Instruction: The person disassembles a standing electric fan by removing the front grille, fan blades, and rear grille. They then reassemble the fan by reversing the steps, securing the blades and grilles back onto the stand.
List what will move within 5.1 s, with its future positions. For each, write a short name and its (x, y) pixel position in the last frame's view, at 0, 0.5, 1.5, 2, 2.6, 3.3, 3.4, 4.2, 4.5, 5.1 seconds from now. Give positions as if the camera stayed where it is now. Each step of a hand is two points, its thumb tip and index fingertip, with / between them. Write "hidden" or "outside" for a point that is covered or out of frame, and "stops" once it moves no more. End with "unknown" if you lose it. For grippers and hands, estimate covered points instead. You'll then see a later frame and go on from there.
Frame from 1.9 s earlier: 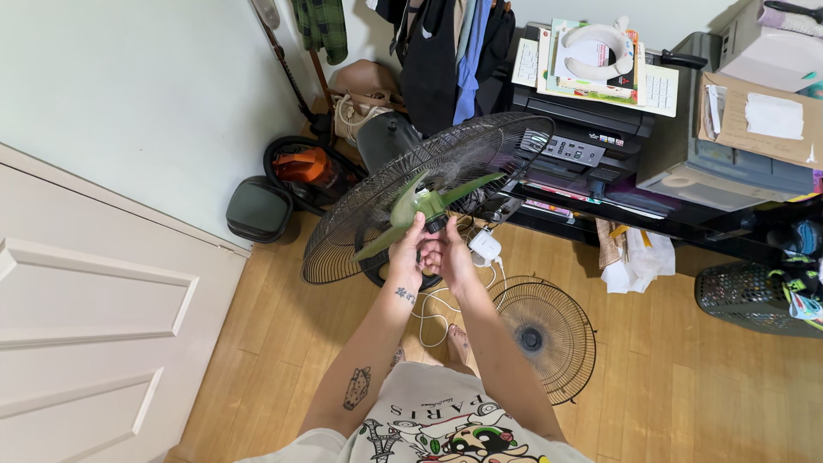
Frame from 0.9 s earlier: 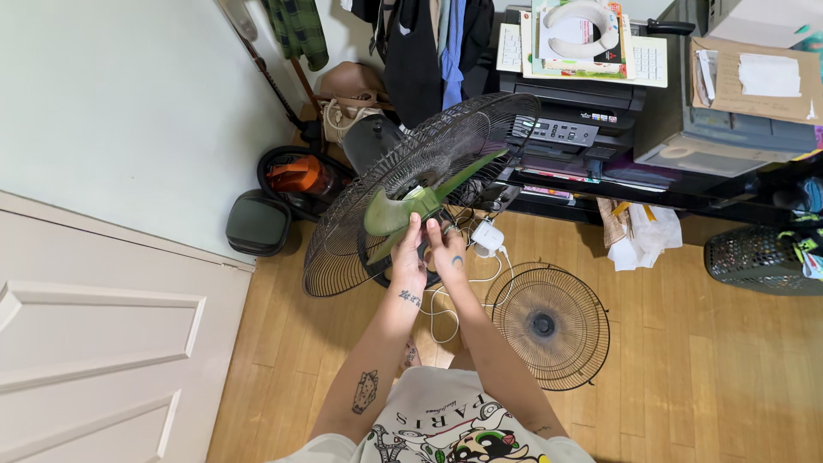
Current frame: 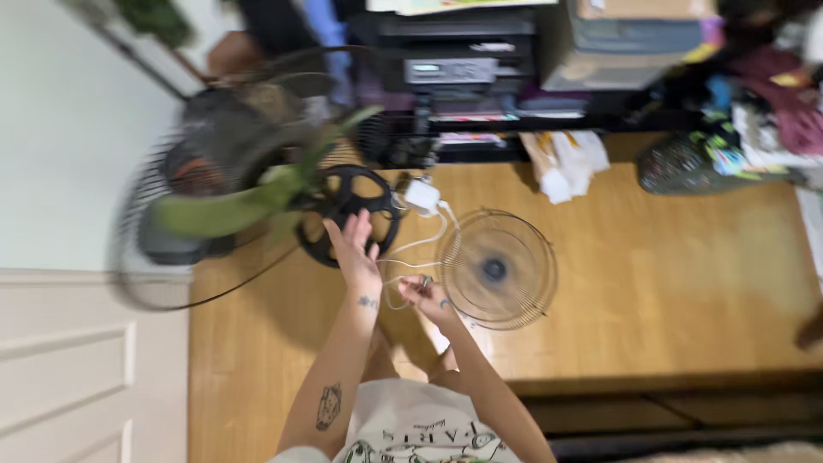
black wire front fan grille: (495, 269) (495, 269) (494, 267) (505, 256) (476, 256) (388, 345) (380, 342) (260, 261) (250, 239) (253, 238)
black standing fan with rear grille: (244, 174) (244, 174) (244, 174) (244, 174) (244, 174) (244, 174) (244, 174) (244, 174) (287, 165) (284, 173)
left hand: (327, 227)/(355, 215) (467, 264)/(462, 267) (439, 257)/(440, 251) (432, 279)/(412, 245) (417, 313)/(369, 268) (372, 355)/(315, 355) (368, 356)/(312, 355) (130, 369)/(107, 356) (159, 344)/(131, 343) (186, 354)/(165, 356)
right hand: (405, 288)/(404, 281) (509, 297)/(508, 298) (534, 317)/(542, 313) (572, 322)/(575, 322) (510, 369)/(511, 350) (385, 392)/(385, 380) (388, 381)/(389, 375) (405, 127)/(403, 136) (347, 78)/(350, 97) (309, 74)/(311, 85)

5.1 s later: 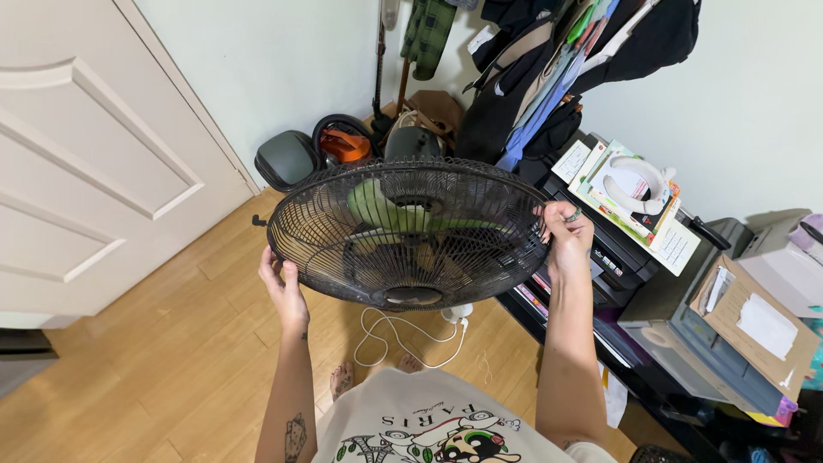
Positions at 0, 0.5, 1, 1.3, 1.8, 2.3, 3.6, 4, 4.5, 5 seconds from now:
black wire front fan grille: (411, 242) (415, 242) (414, 241) (416, 241) (419, 234) (417, 240) (419, 236) (437, 234) stops
black standing fan with rear grille: (411, 199) (413, 201) (413, 205) (415, 207) (420, 204) (418, 211) (411, 206) (432, 204) (436, 205) (441, 206)
green fan blades: (408, 217) (408, 217) (408, 217) (408, 217) (415, 222) (417, 228) (414, 225) (422, 221) stops
left hand: (290, 261)/(271, 247) (295, 267)/(279, 254) (298, 255)/(280, 241) (298, 254)/(273, 237) (289, 237)/(286, 221) (285, 229)/(282, 209) (276, 221)/(277, 212) (297, 219)/(267, 212) (293, 221)/(285, 204) (286, 206)/(303, 209)
right hand: (549, 206)/(543, 210) (549, 203)/(553, 208) (547, 206)/(551, 213) (549, 212)/(561, 216) (553, 215)/(556, 217) (553, 258)/(538, 246) (557, 251)/(569, 223) (565, 246)/(565, 231) (574, 249)/(571, 230) (578, 252)/(573, 232)

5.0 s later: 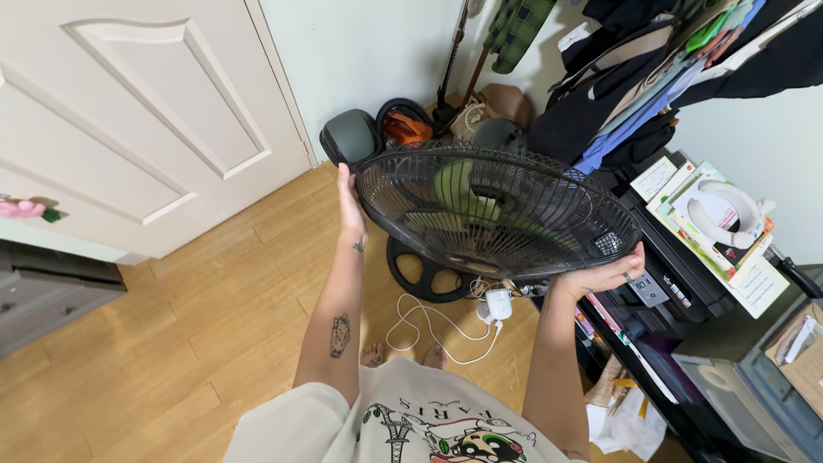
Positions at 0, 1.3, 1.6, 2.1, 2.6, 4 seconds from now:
black wire front fan grille: (492, 221) (488, 215) (486, 221) (458, 247) (455, 259) (479, 257)
black standing fan with rear grille: (492, 193) (496, 188) (496, 190) (472, 202) (468, 210) (486, 211)
green fan blades: (477, 207) (486, 205) (490, 207) (468, 226) (463, 234) (479, 231)
left hand: (341, 168)/(355, 174) (347, 163)/(370, 160) (325, 173)/(349, 163) (406, 237)/(432, 236) (416, 233)/(440, 231) (386, 221)/(410, 216)
right hand: (641, 263)/(637, 240) (639, 264)/(642, 246) (642, 280)/(641, 256) (543, 253)/(529, 243) (545, 248)/(528, 238) (497, 249)/(477, 241)

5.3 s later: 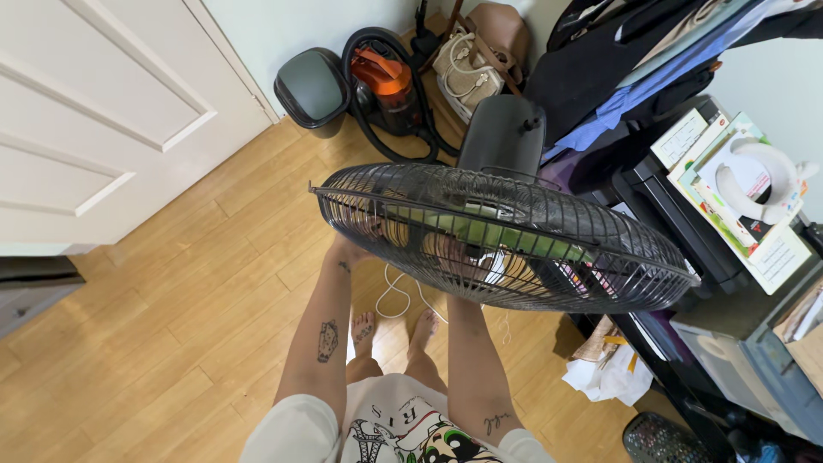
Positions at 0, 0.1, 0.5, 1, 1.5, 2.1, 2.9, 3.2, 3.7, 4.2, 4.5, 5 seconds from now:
black wire front fan grille: (495, 257) (495, 261) (499, 260) (494, 256) (490, 247) (491, 254) (486, 240) (462, 250) (446, 204) (466, 174) (469, 172) (477, 191)
black standing fan with rear grille: (495, 199) (494, 202) (496, 201) (493, 199) (491, 193) (494, 201) (494, 196) (478, 211) (461, 179) (479, 155) (481, 155) (492, 178)
green fan blades: (481, 228) (481, 231) (484, 231) (483, 228) (477, 223) (487, 233) (504, 234) (478, 242) (452, 206) (465, 186) (469, 187) (477, 208)
left hand: (353, 209)/(376, 216) (354, 206)/(374, 207) (357, 205)/(371, 203) (356, 206)/(370, 202) (280, 213)/(295, 173) (535, 268)/(523, 190) (534, 237)/(531, 177) (515, 251)/(509, 205) (295, 190)/(291, 162) (308, 146)/(301, 135) (311, 147)/(307, 132) (319, 165)/(296, 145)
right hand: (486, 237)/(463, 221) (486, 238)/(463, 221) (485, 235)/(461, 218) (486, 239)/(461, 220) (431, 218)/(403, 204) (431, 216)/(401, 201) (433, 217)/(401, 200) (481, 243)/(447, 221) (595, 276)/(568, 240) (608, 273)/(571, 240) (602, 275)/(570, 245) (571, 288)/(622, 286)

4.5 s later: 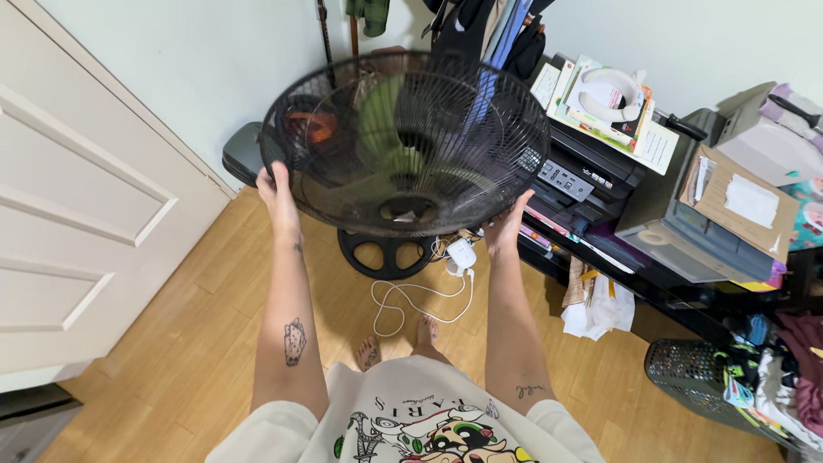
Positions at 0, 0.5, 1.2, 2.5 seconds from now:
left hand: (276, 166)/(271, 163) (286, 176)/(265, 175) (401, 259)/(397, 260) (411, 237)/(404, 233)
right hand: (533, 194)/(510, 190) (504, 200)/(541, 186) (443, 262)/(449, 268) (417, 223)/(431, 200)

